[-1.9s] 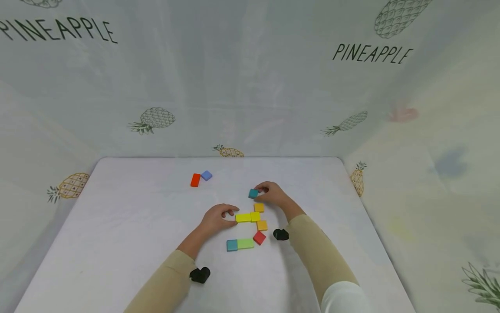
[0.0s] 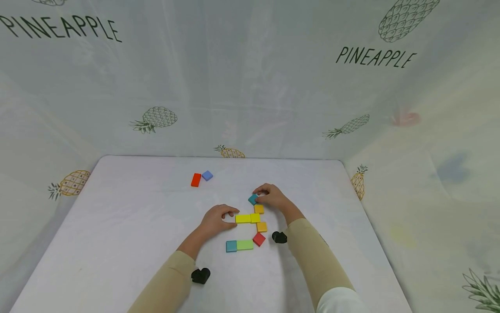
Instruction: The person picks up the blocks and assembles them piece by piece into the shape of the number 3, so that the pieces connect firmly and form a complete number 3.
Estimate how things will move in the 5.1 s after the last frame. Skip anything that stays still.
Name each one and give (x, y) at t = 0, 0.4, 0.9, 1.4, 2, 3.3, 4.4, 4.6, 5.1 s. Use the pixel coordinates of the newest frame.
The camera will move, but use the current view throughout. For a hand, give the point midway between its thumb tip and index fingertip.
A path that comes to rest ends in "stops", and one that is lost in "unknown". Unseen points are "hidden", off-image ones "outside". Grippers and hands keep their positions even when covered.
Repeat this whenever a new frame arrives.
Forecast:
red rectangular block: (196, 180) (196, 180) (196, 180) (196, 180) (196, 180) (197, 180) (227, 188) (232, 190) (239, 195)
left hand: (238, 221) (238, 221) (238, 221) (219, 202) (199, 190) (192, 187) (220, 193) (225, 195) (234, 198)

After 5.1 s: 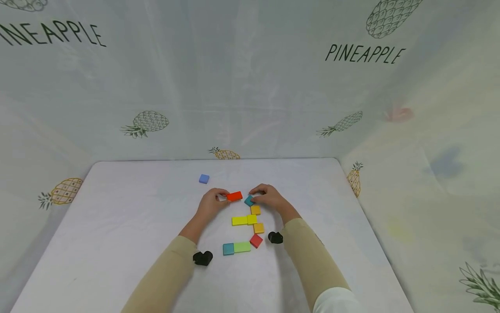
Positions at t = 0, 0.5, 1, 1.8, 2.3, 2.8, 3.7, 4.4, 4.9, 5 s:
left hand: (229, 200) (231, 201) (231, 201) (232, 200) (232, 200) (232, 200) (205, 182) stops

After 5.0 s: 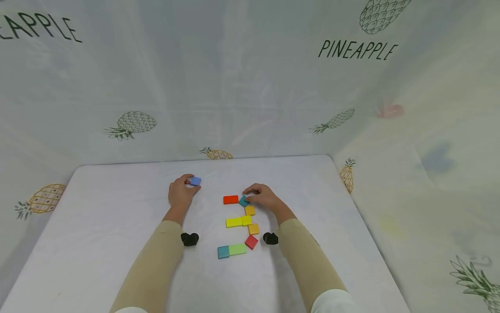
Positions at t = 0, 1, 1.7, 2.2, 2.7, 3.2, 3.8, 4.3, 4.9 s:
light blue square block: (195, 182) (211, 192) (216, 198) stops
left hand: (194, 183) (212, 194) (217, 202) stops

